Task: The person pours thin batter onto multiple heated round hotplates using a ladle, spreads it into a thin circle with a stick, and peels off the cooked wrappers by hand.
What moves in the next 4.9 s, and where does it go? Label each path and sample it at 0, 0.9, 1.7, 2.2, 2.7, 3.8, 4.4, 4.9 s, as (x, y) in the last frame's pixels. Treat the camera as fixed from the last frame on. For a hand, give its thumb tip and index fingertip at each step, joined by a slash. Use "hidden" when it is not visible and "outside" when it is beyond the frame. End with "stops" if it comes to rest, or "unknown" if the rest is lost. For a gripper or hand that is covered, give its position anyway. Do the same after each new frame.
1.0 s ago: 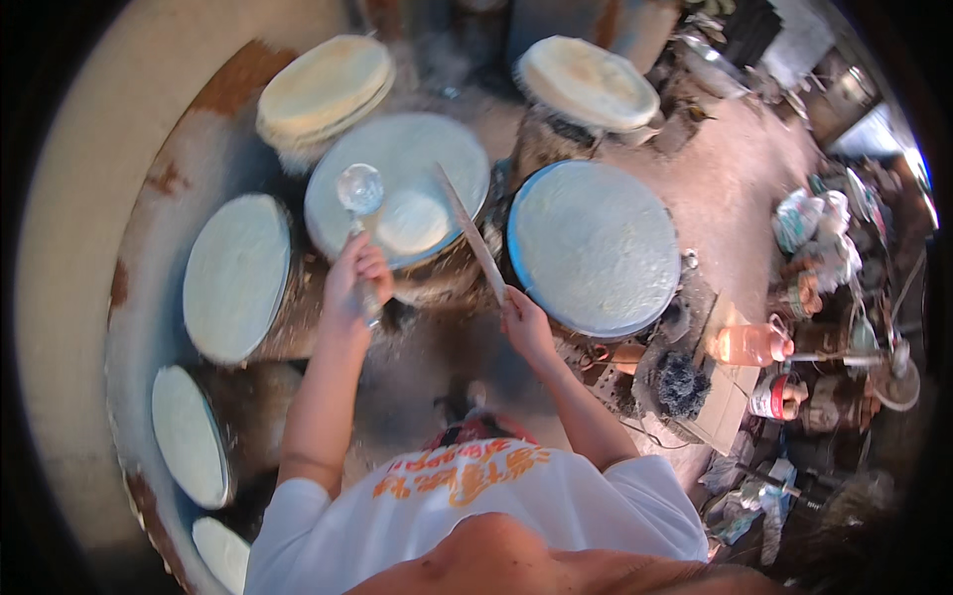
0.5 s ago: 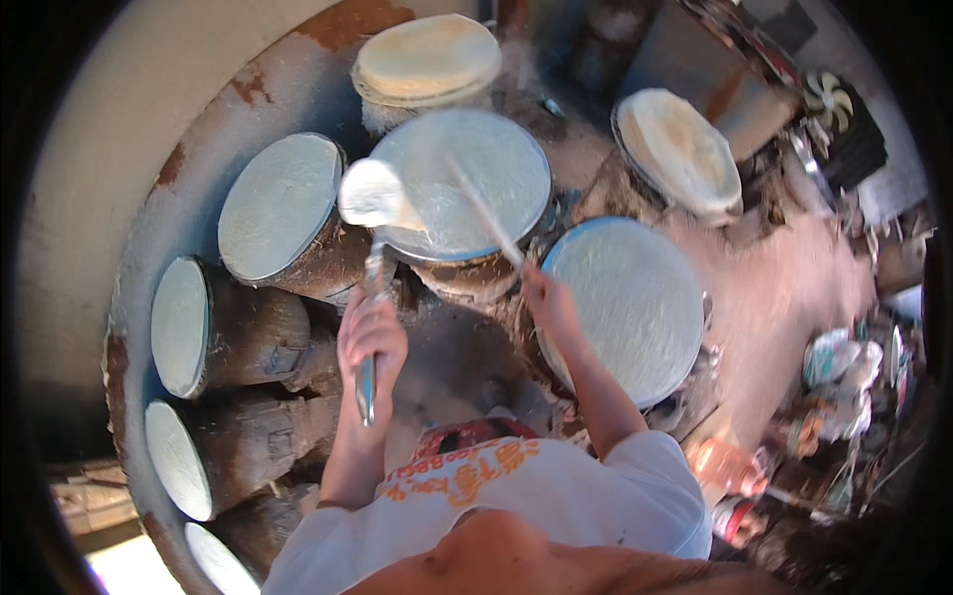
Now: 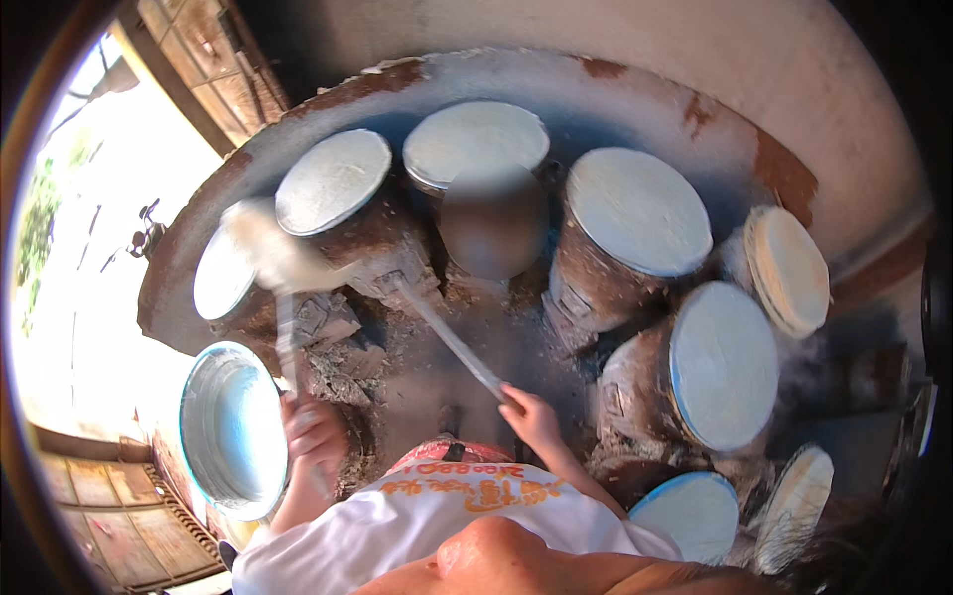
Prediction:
metal ladle: (284, 320) (250, 345) (248, 320) (248, 320) (248, 320) hidden hidden hidden
long flat wooden stick: (451, 339) (434, 178) (439, 198) (440, 135) (320, 95) (320, 62) (555, 108) (591, 102)
thin round wrapper: (332, 181) (332, 181) (336, 170) (317, 163) (326, 162) (322, 139) (485, 143) (491, 125)
thin round wrapper: (475, 143) (475, 143) (475, 143) (475, 143) (475, 143) (475, 143) (483, 151) (489, 157)
left hand: (293, 395)/(292, 419) (235, 352)/(239, 358) (352, 198)/(350, 195) (319, 193)/(316, 193) (324, 190)/(320, 184) (324, 185)/(320, 178) (465, 188)/(470, 179) (463, 148)/(463, 142)
right hand: (512, 411)/(514, 389) (468, 217)/(470, 197) (493, 232)/(494, 211) (470, 170)/(478, 167) (346, 122)/(363, 119) (358, 108)/(364, 104) (541, 150)/(552, 153) (579, 156)/(589, 165)

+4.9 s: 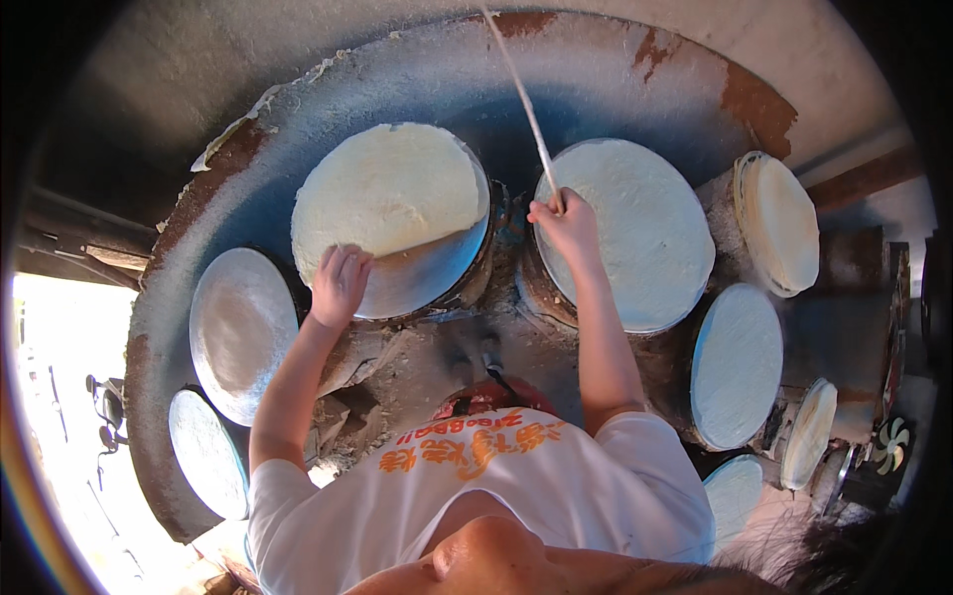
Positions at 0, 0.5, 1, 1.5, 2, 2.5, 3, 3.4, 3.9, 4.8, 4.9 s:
long flat wooden stick: (524, 107) (501, 67) (654, 81) (877, 270) (841, 250) (715, 332) (681, 387) (733, 337) (755, 132) (846, 271) (853, 276)
thin round wrapper: (387, 190) (351, 108) (495, 139) (839, 220) (786, 219) (787, 226) (787, 226) (787, 226) (787, 226) hidden hidden
thin round wrapper: (402, 231) (360, 125) (505, 147) (827, 214) hidden hidden hidden hidden hidden hidden hidden
thin round wrapper: (631, 234) (631, 234) (631, 234) (631, 234) (631, 234) (631, 234) (639, 237) (671, 222) (714, 132) (801, 235) (805, 239)
left hand: (369, 263)/(366, 257) (290, 120)/(287, 114) (470, 53)/(481, 39) unknown
right hand: (533, 203)/(549, 213) (505, 159)/(520, 148) (613, 207)/(638, 205) (822, 275)/(829, 290) (805, 272)/(808, 282) (723, 406)/(736, 393) (680, 467)/(696, 453) (713, 427)/(722, 414) (728, 187)/(733, 180) (801, 271)/(803, 280) (807, 275)/(810, 282)

